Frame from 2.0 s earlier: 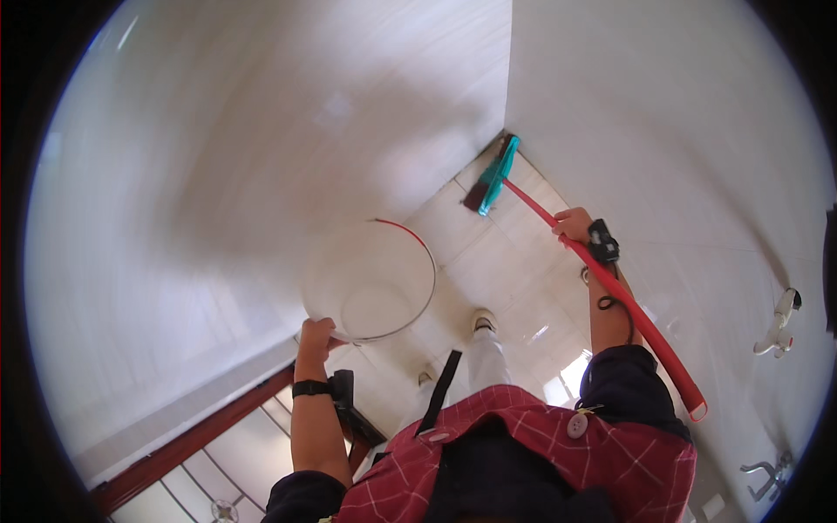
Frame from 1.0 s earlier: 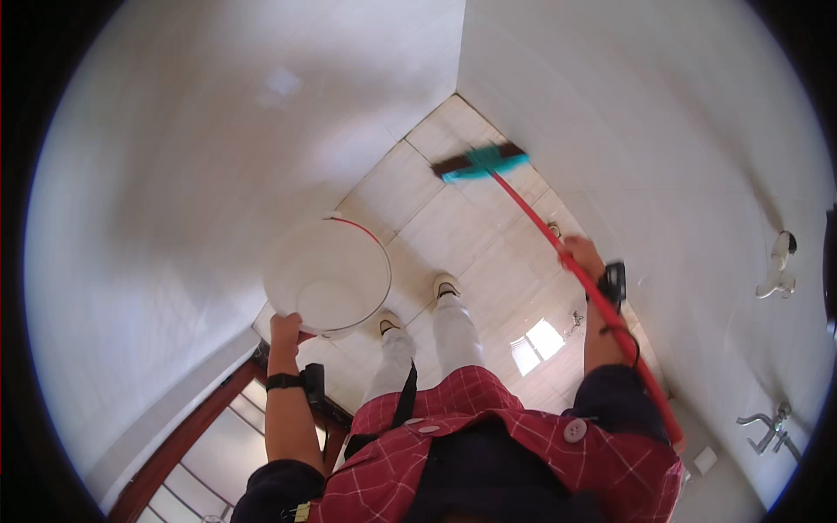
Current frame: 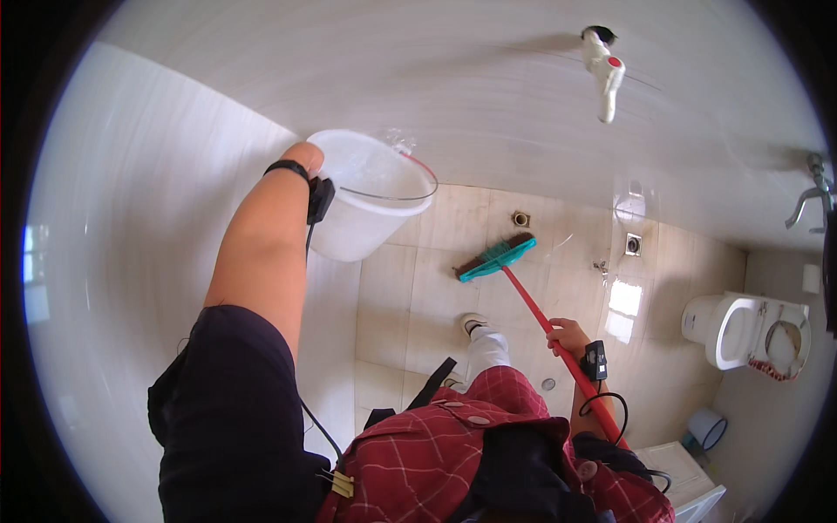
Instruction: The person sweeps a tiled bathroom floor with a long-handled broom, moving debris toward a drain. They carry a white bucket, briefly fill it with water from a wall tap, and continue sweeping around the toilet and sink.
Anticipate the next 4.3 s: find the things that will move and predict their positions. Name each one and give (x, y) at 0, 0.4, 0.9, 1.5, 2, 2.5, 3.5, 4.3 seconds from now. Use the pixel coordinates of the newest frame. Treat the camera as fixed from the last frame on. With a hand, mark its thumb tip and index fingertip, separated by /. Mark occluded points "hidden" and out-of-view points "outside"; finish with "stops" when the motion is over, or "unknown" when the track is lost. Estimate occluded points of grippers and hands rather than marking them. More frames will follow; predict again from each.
white plastic bucket: (366, 194) (337, 227) (334, 286) (354, 335) (354, 333) (370, 325) stops
teal broom with red handle: (541, 318) (537, 313) (531, 240) (496, 214) (557, 231) (698, 366) (626, 314) (552, 281)
left hand: (311, 169)/(306, 177) (286, 216)/(286, 221) (290, 299)/(297, 301) (322, 359)/(326, 361) (328, 354)/(334, 355) (344, 339)/(348, 339) (342, 348)/(345, 340) (340, 353)/(342, 338)
right hand: (548, 337)/(549, 323) (547, 332)/(546, 318) (537, 239)/(532, 237) (485, 203)/(483, 207) (551, 224)/(556, 229) (713, 438)/(718, 391) (635, 330)/(634, 309) (552, 289)/(550, 276)

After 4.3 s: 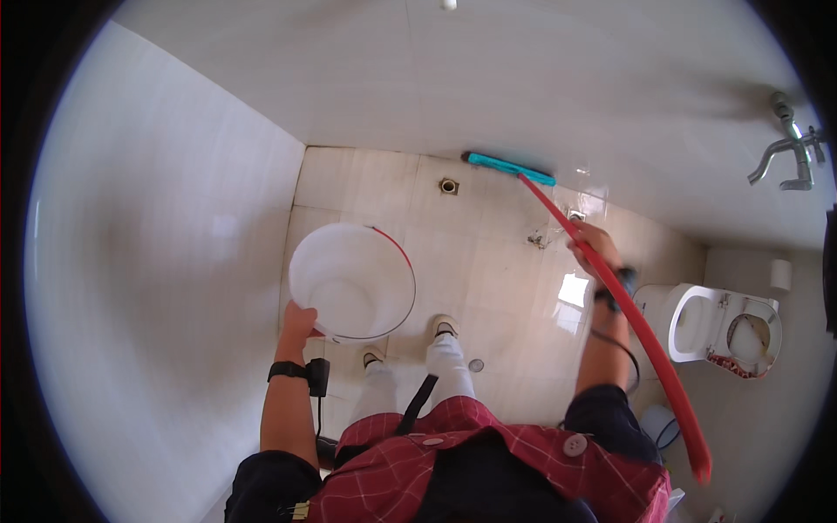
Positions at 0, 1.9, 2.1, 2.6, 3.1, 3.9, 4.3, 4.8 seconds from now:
white plastic bucket: (352, 282) (363, 248) (361, 247) (330, 270) (327, 273) (324, 275) (342, 283) (369, 271)
teal broom with red handle: (573, 233) (580, 252) (561, 257) (525, 267) (594, 300) (540, 413) (544, 392) (588, 378)
left hand: (313, 312)/(315, 295) (325, 293)/(317, 278) (322, 291)/(317, 277) (302, 314)/(295, 305) (294, 317)/(292, 302) (291, 310)/(293, 302) (303, 304)/(308, 305) (312, 312)/(314, 303)
right hand: (575, 240)/(570, 228) (587, 268)/(581, 259) (562, 270)/(554, 255) (530, 277)/(525, 265) (595, 305)/(600, 296) (527, 457)/(528, 447) (509, 464)/(517, 448) (547, 458)/(555, 442)

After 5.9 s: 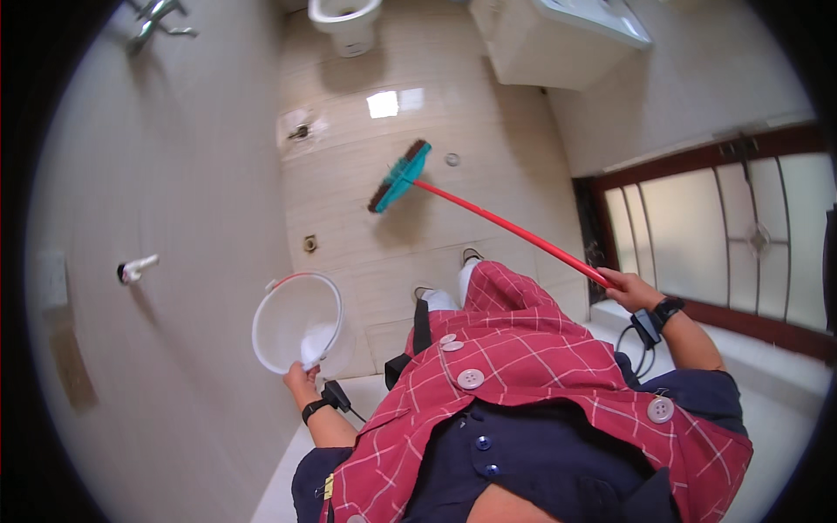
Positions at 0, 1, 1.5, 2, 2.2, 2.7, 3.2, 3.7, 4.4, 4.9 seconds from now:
white plastic bucket: (299, 324) (297, 306) (362, 242) (380, 171) (383, 183) (371, 223) (336, 214) (370, 199) (379, 194) (371, 208)
teal broom with red handle: (494, 218) (480, 169) (624, 213) (600, 131) (589, 134) (626, 247) (607, 211) (633, 307) (667, 202) (638, 121)
left hand: (299, 363)/(301, 361) (291, 350)/(289, 344) (340, 282)/(342, 285) (350, 216)/(342, 208) (346, 231)/(336, 221) (339, 263)/(336, 253) (299, 246)/(298, 238) (339, 228)/(342, 231) (349, 223)/(350, 224) (348, 239)/(350, 238)
right hand: (609, 295)/(600, 272) (570, 245)/(563, 227) (676, 299)/(673, 281) (627, 197)/(626, 183) (609, 204)/(609, 194) (665, 349)/(663, 334) (624, 296)/(623, 290) (648, 403)/(647, 391) (709, 239)/(707, 238) (717, 157)/(701, 158)

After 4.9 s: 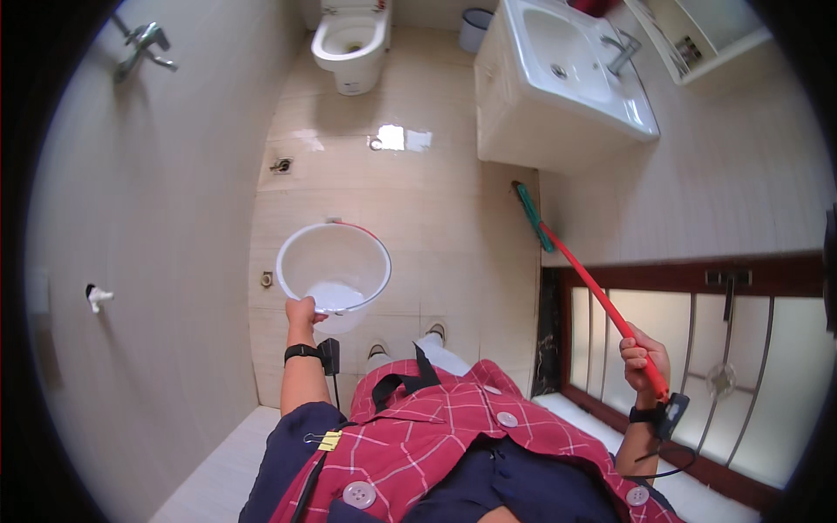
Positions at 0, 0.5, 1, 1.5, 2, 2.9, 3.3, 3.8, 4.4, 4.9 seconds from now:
white plastic bucket: (333, 273) (309, 277) (271, 300) (259, 305) (284, 229) (251, 261) (242, 273) (237, 291) (241, 300) (252, 321)
teal broom with red handle: (585, 277) (535, 265) (467, 201) (445, 78) (477, 155) (387, 130) (317, 138) (290, 148) (284, 167) (338, 139)
left hand: (310, 300)/(310, 296) (290, 313)/(287, 303) (260, 328)/(263, 325) (252, 344)/(250, 342) (271, 259)/(272, 261) (240, 296)/(237, 288) (236, 307)/(235, 302) (235, 327)/(233, 322) (242, 334)/(241, 334) (261, 354)/(259, 354)
right hand: (638, 327)/(623, 323) (559, 311)/(559, 302) (508, 245)/(501, 237) (461, 99)/(458, 100) (566, 202)/(559, 197) (408, 174)/(411, 165) (381, 162)/(385, 153) (320, 175)/(320, 171) (351, 175)/(348, 166) (424, 132)/(413, 128)

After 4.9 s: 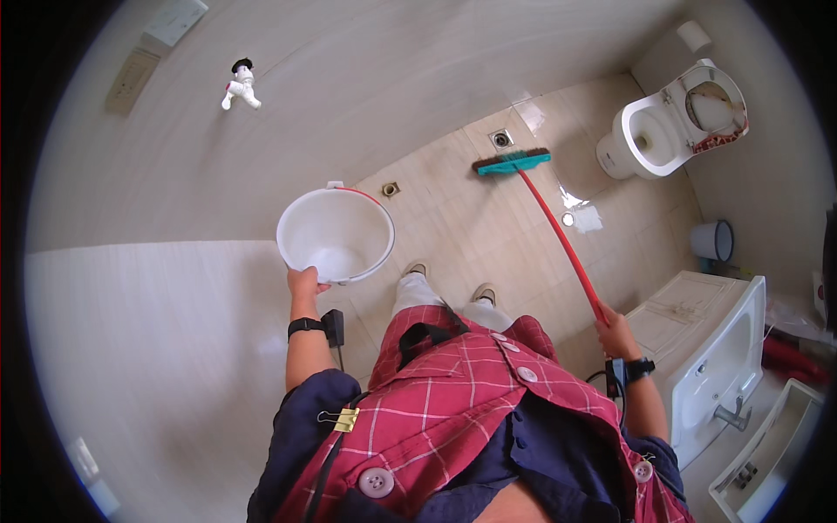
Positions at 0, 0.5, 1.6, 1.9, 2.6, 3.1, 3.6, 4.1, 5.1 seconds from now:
white plastic bucket: (335, 235) (338, 260) (357, 341) (365, 377) (332, 319) (372, 337) (393, 330) (414, 310) (395, 324)
teal broom with red handle: (557, 230) (564, 228) (466, 264) (387, 281) (265, 281) (275, 227) (285, 310) (298, 301) (268, 303)
left hand: (313, 269)/(310, 260) (318, 296)/(317, 290) (359, 369)/(363, 367) (376, 393)/(381, 393) (339, 324)/(351, 325) (385, 335)/(394, 337) (406, 323)/(417, 323) (422, 294)/(432, 291) (406, 311)/(417, 310)
right hand: (598, 322)/(598, 302) (605, 311)/(603, 292) (581, 331)/(564, 304) (470, 247)/(449, 242) (265, 215)/(264, 226) (236, 160)/(238, 171) (226, 254)/(230, 262) (247, 255)/(252, 260) (248, 254)/(250, 259)

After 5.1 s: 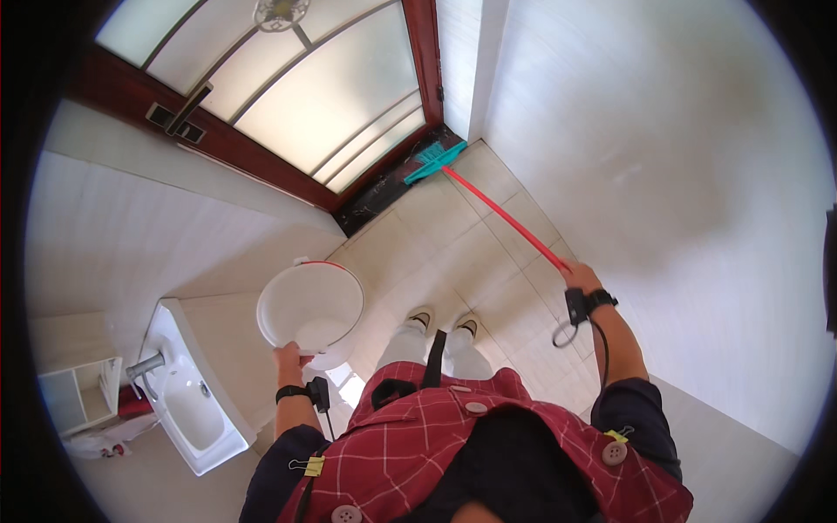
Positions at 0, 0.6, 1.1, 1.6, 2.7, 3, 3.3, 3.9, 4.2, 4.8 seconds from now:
white plastic bucket: (310, 312) (321, 297) (310, 307) (325, 282) (324, 272) (325, 268) (341, 265) (369, 240) (370, 264) (392, 292)
teal broom with red handle: (497, 209) (506, 210) (502, 196) (539, 214) (527, 237) (556, 340) (545, 397) (524, 401) (474, 464) (541, 420)
left hand: (297, 344)/(297, 344) (305, 329)/(305, 329) (297, 340)/(297, 338) (308, 316)/(309, 315) (297, 297)/(297, 296) (302, 293)/(303, 291) (314, 278)/(315, 277) (330, 249)/(332, 238) (342, 265)/(342, 257) (348, 293)/(352, 279)
right hand: (561, 267)/(559, 256) (591, 279)/(587, 266) (579, 251)/(577, 242) (618, 287)/(617, 278) (580, 315)/(579, 302) (576, 440)/(584, 426) (539, 495)/(550, 484) (477, 475)/(488, 471) outside (501, 466)/(507, 460)

